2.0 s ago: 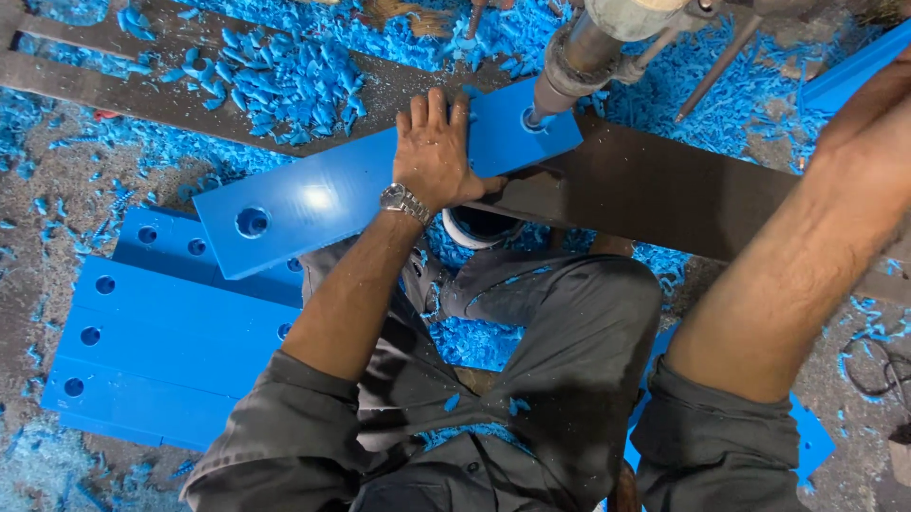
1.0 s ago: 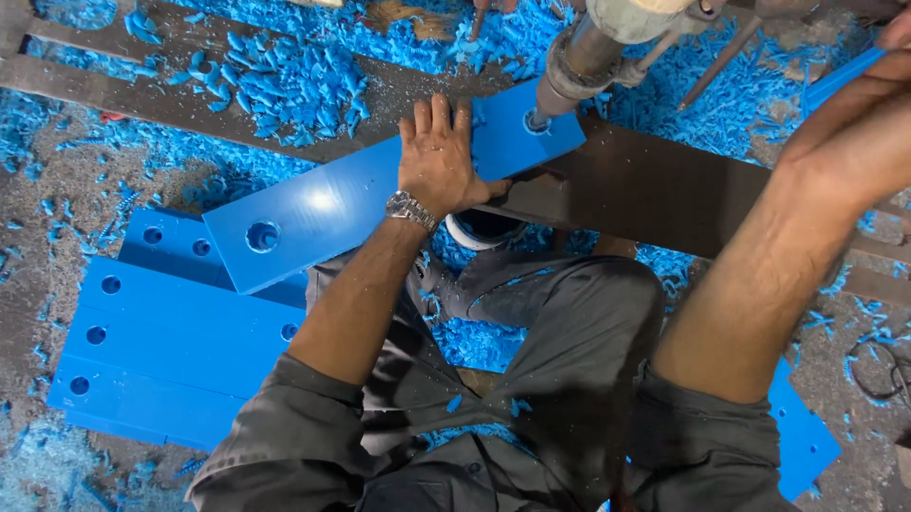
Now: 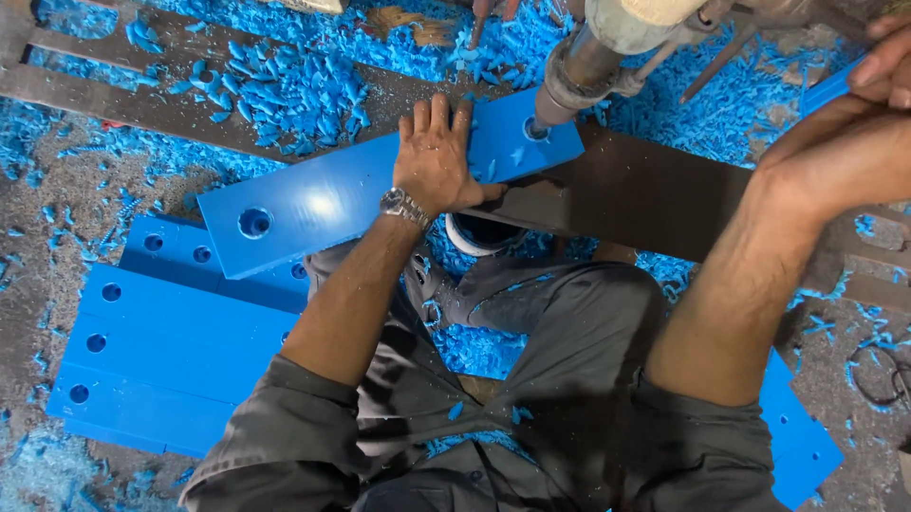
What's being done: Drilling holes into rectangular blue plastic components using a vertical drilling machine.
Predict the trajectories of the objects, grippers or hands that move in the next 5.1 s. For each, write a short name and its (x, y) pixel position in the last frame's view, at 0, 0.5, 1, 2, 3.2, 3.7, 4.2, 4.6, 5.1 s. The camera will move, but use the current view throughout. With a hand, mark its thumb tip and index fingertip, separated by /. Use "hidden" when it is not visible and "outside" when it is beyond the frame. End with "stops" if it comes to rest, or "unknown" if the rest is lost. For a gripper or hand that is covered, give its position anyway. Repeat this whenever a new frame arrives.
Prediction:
blue plastic plate with two holes: (390, 182) (392, 186) (392, 185) (392, 184) (397, 185) (401, 188) (403, 187) (406, 266) (449, 344)
metal drill press feed handle: (797, 11) (795, 13) (797, 12) (793, 16) (808, 12) (807, 1) (816, 36) (749, 75) (662, 148)
left hand: (501, 193)/(458, 101) (501, 193)/(460, 100) (498, 195)/(458, 99) (500, 195)/(460, 98) (504, 195)/(463, 101) (506, 196)/(463, 101) (507, 201)/(466, 107) (503, 283)/(479, 192) (550, 377)/(543, 284)
right hand: outside/(888, 95) outside/(879, 98) outside/(879, 109) outside/(869, 137) outside/(861, 143) outside/(872, 97) (756, 9)/(711, 25) (707, 183)/(676, 216) (609, 337)/(610, 326)

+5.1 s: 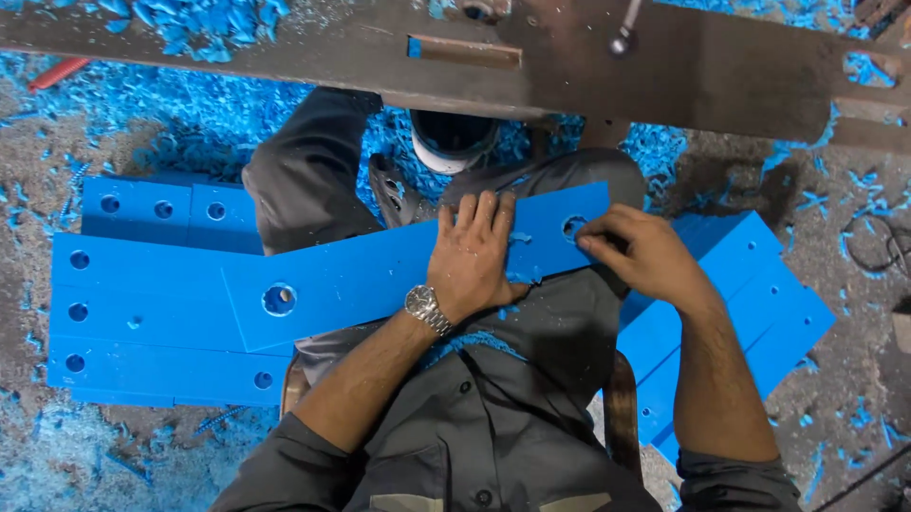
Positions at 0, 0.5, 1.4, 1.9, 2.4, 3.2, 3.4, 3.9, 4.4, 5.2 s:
left hand: (525, 289)/(508, 193) (499, 178)/(475, 144) (508, 219)/(473, 192) (508, 221)/(475, 193) (509, 221)/(475, 194) (510, 220)/(477, 193) (511, 221)/(479, 194) (513, 220)/(479, 194) (516, 220)/(482, 194) (498, 253)/(476, 199)
right hand: (582, 241)/(583, 231) (579, 239)/(579, 229) (578, 238)/(575, 230) (576, 241)/(576, 233) (578, 239)/(575, 231) (584, 233)/(584, 225) (578, 235)/(582, 227) (587, 241)/(594, 227) (584, 189)/(592, 181) (744, 209)/(750, 202)

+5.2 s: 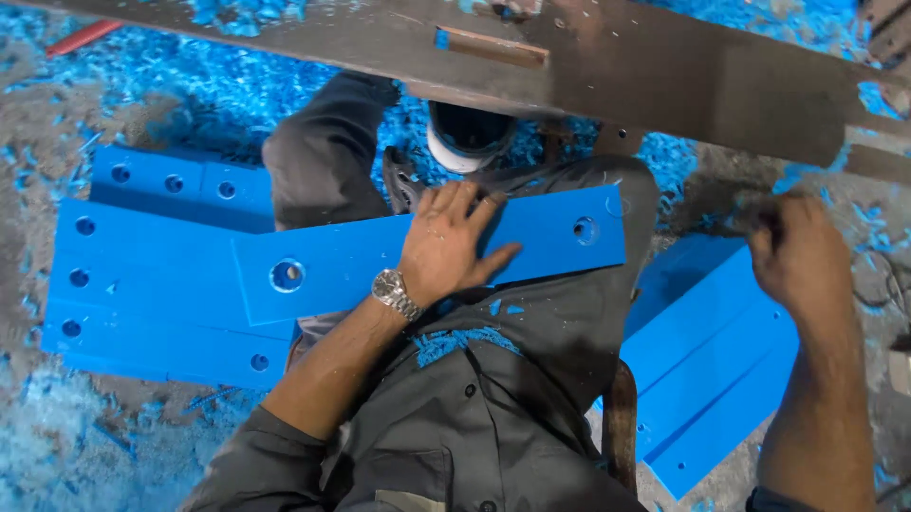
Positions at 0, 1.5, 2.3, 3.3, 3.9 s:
blue plastic plate with two holes: (430, 253) (174, 196) (201, 202) (190, 204) (190, 204)
left hand: (515, 249)/(497, 194) (290, 299)/(262, 301) (304, 307)/(259, 299) (309, 286)/(287, 279) (580, 300)/(582, 271)
right hand: (762, 220)/(768, 213) (240, 228)/(211, 153) (285, 237)/(252, 177) (231, 259)/(222, 234) (690, 388)/(711, 380)

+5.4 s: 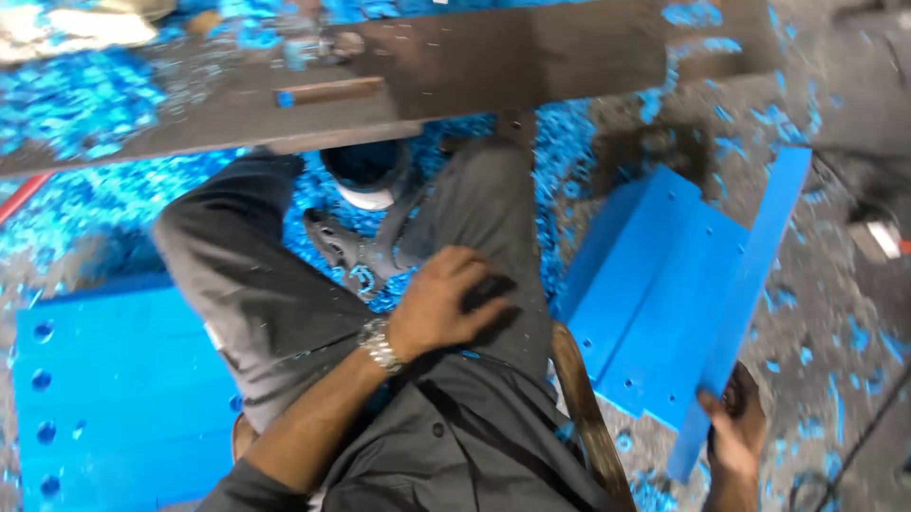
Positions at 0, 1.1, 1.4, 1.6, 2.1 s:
blue plastic plate with two holes: (743, 310) (227, 278) (233, 271) (229, 260) (227, 209)
left hand: (504, 306)/(501, 277) (291, 315)/(237, 210) (301, 303)/(248, 200) (306, 284)/(255, 185) (304, 219)/(255, 128)
right hand: (701, 395)/(733, 362) outside outside outside outside/(464, 12)

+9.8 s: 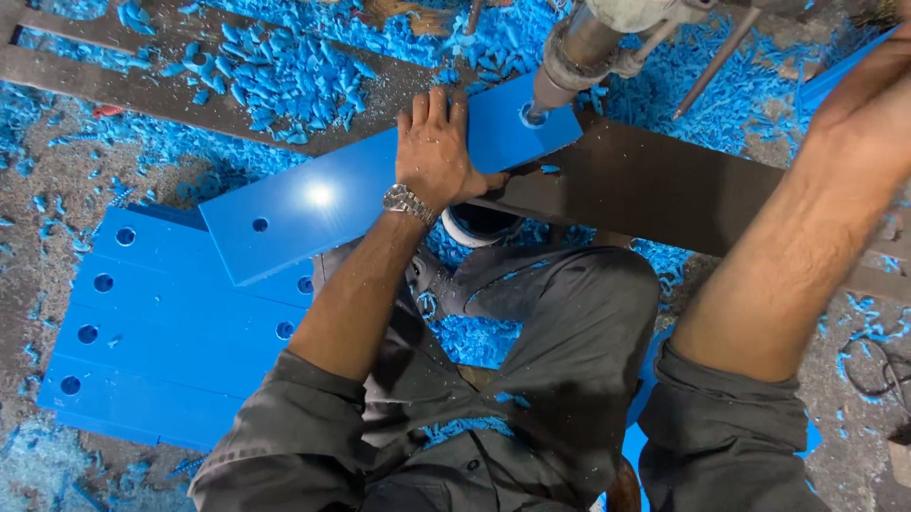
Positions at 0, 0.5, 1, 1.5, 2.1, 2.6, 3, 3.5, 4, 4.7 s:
metal drill press feed handle: hidden (760, 8) outside outside outside (783, 2) (774, 2) outside outside (783, 2)

